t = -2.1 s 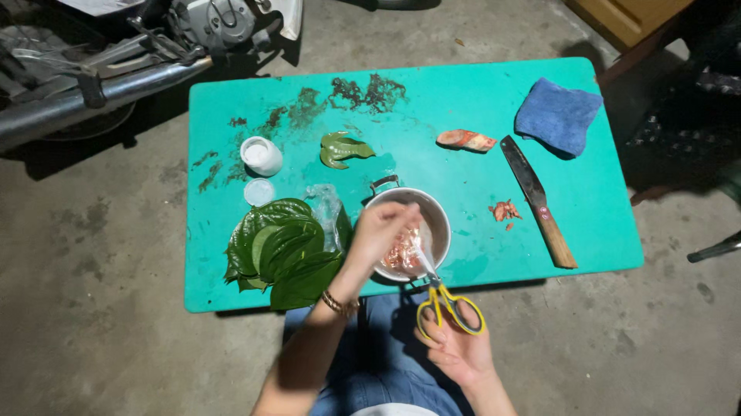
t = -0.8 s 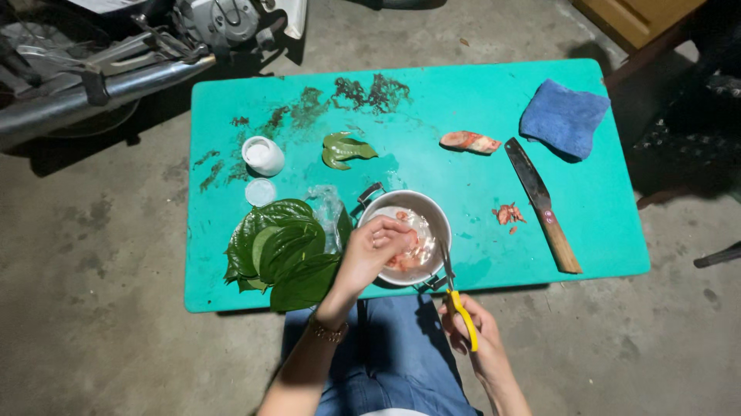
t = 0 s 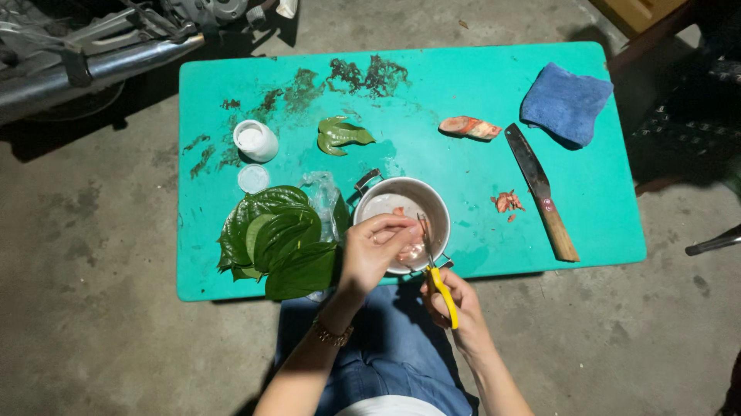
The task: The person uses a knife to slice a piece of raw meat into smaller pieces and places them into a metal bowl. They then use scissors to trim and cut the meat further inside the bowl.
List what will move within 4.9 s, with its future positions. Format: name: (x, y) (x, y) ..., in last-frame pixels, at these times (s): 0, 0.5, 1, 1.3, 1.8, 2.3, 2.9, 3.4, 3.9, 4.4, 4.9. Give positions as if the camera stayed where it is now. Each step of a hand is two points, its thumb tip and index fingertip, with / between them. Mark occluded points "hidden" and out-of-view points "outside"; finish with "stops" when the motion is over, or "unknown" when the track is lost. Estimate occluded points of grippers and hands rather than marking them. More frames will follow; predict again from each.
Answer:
yellow-handled scissors: (434, 270) (433, 266) (433, 264) (433, 263) (434, 263) (433, 258) (438, 262) (437, 260) (437, 258) (435, 242) (423, 229)
small thin slice of meat: (421, 224) (423, 227) (423, 229) (422, 228) (424, 226) (428, 220) (432, 226) (432, 228) (430, 225) (420, 203) (413, 188)
left hand: (411, 232)/(414, 222) (413, 233)/(414, 223) (414, 234)/(415, 227) (413, 234)/(415, 227) (412, 234)/(414, 227) (416, 229)/(420, 218) (417, 232)/(416, 226) (419, 233)/(417, 227) (416, 230)/(416, 224) (408, 207)/(407, 202) (401, 199)/(404, 187)
right hand: (435, 296)/(426, 290) (436, 292)/(426, 286) (436, 290)/(425, 285) (437, 289)/(428, 286) (435, 287)/(429, 287) (436, 285)/(424, 279) (451, 290)/(430, 283) (448, 285)/(430, 282) (451, 280)/(430, 276) (438, 272)/(429, 258) (404, 263)/(425, 252)

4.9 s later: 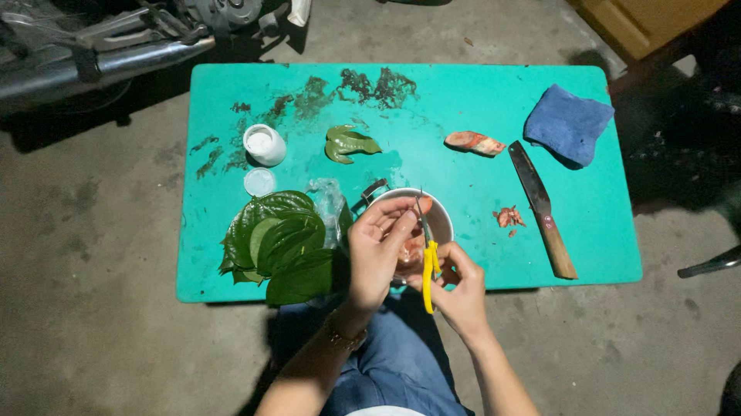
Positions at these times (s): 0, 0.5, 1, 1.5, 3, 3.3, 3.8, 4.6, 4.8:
yellow-handled scissors: (430, 245) (432, 244) (432, 244) (508, 218) (486, 203) (450, 234) (436, 259) (433, 252) (434, 252)
small thin slice of meat: (424, 205) (426, 211) (424, 209) (429, 210) (438, 215) (420, 208) (424, 204) (433, 213) (433, 213)
left hand: (411, 215)/(414, 203) (415, 222)/(413, 216) (414, 220)/(413, 216) (422, 220)/(421, 217) (422, 220)/(423, 216) (407, 210)/(413, 204) (411, 211)/(415, 204) (422, 224)/(425, 216) (422, 223)/(425, 214)
right hand: (409, 278)/(431, 267) (411, 277)/(432, 264) (414, 277)/(438, 270) (458, 242)/(469, 225) (440, 227)/(449, 217) (433, 253)/(429, 250) (417, 280)/(419, 264) (421, 276)/(409, 266) (425, 277)/(410, 266)

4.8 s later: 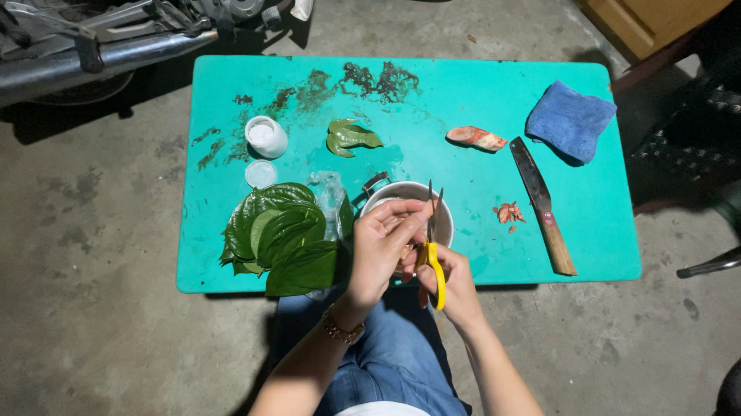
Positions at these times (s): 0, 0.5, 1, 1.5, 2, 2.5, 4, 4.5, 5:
yellow-handled scissors: (432, 245) (432, 244) (432, 242) (432, 242) (432, 241) (431, 251) (438, 251) (439, 250) (449, 246)
left hand: (420, 216)/(424, 206) (423, 213)/(425, 206) (422, 214)/(423, 205) (420, 211)/(422, 207) (420, 210)/(420, 206) (415, 208)/(415, 201) (419, 219)/(419, 213) (418, 218)/(418, 212) (410, 206)/(412, 196)
right hand: (423, 270)/(408, 259) (427, 271)/(412, 263) (426, 269)/(414, 267) (422, 270)/(419, 269) (425, 267)/(423, 268) (429, 278)/(414, 274) (438, 279)/(426, 277) (439, 279)/(431, 278) (441, 270)/(427, 257)

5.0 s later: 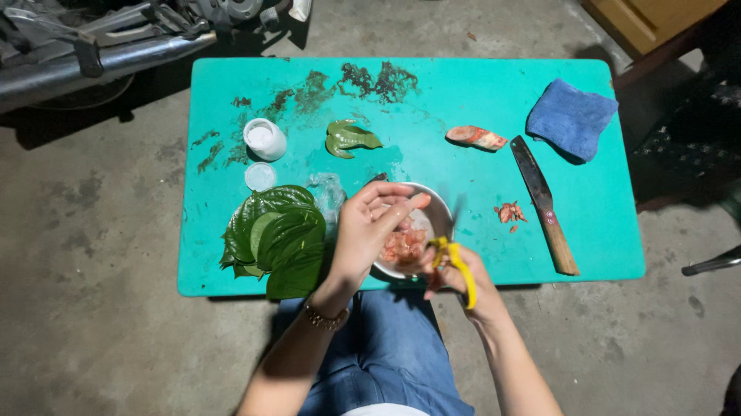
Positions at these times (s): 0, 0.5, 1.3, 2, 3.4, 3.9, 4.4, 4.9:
yellow-handled scissors: (449, 245) (483, 210) (474, 205) (452, 249) (433, 249) (433, 249) (436, 258) (435, 258)
small thin slice of meat: (420, 200) (431, 217) (424, 213) (416, 202) (423, 213) (424, 214) (424, 218) (423, 223)
left hand: (410, 206)/(412, 196) (416, 221)/(418, 211) (412, 215)/(417, 207) (406, 207)/(410, 201) (415, 220)/(415, 215) (416, 220)/(416, 215) (412, 219)/(413, 210) (411, 222)/(410, 217)
right hand: (441, 269)/(428, 257) (434, 228)/(440, 211) (437, 225)/(436, 215) (438, 272)/(430, 267) (432, 278)/(420, 277) (430, 280)/(421, 274) (440, 287)/(424, 285) (440, 287)/(426, 284)

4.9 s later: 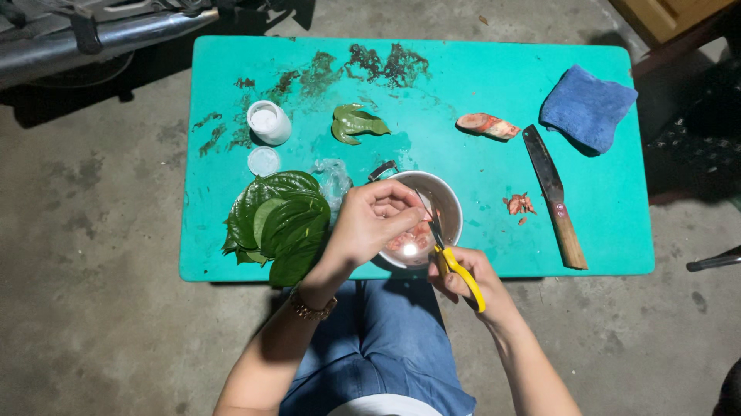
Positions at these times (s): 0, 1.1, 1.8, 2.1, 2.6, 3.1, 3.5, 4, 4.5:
yellow-handled scissors: (443, 250) (442, 247) (442, 245) (441, 245) (502, 200) (495, 201) (494, 199) (471, 203) (440, 255)
small thin slice of meat: (432, 214) (428, 210) (426, 207) (425, 207) (431, 207) (436, 213) (438, 221) (415, 201) (414, 204)
left hand: (420, 213)/(418, 207) (416, 207)/(413, 201) (414, 204)/(410, 197) (415, 205)/(411, 197) (416, 208)/(420, 196) (423, 217)/(423, 209) (425, 221)/(431, 214) (406, 209)/(410, 195) (402, 209)/(411, 193)
right hand: (448, 280)/(433, 276) (449, 275)/(437, 275) (443, 273)/(439, 272) (439, 274)/(437, 273) (449, 226)/(456, 204) (441, 224)/(451, 201) (444, 225)/(452, 203) (442, 233)/(444, 207) (433, 284)/(416, 268)

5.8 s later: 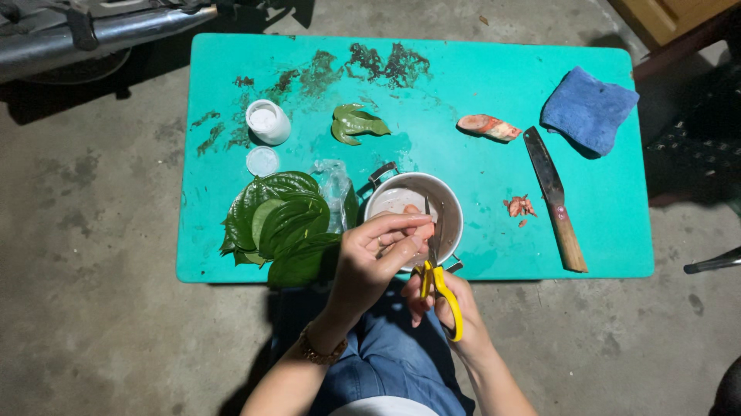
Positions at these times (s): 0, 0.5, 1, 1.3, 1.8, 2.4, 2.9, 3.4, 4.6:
left hand: (415, 241)/(424, 221) (411, 241)/(420, 223) (411, 243)/(420, 226) (411, 242)/(419, 226) (414, 239)/(418, 225) (409, 229)/(407, 207) (417, 235)/(415, 214) (420, 239)/(415, 222) (421, 230)/(419, 225)
right hand: (445, 304)/(412, 289) (448, 309)/(410, 290) (446, 308)/(417, 298) (446, 306)/(422, 304) (446, 301)/(422, 297) (447, 310)/(427, 301) (451, 304)/(432, 295) (453, 302)/(430, 295) (460, 295)/(440, 294)

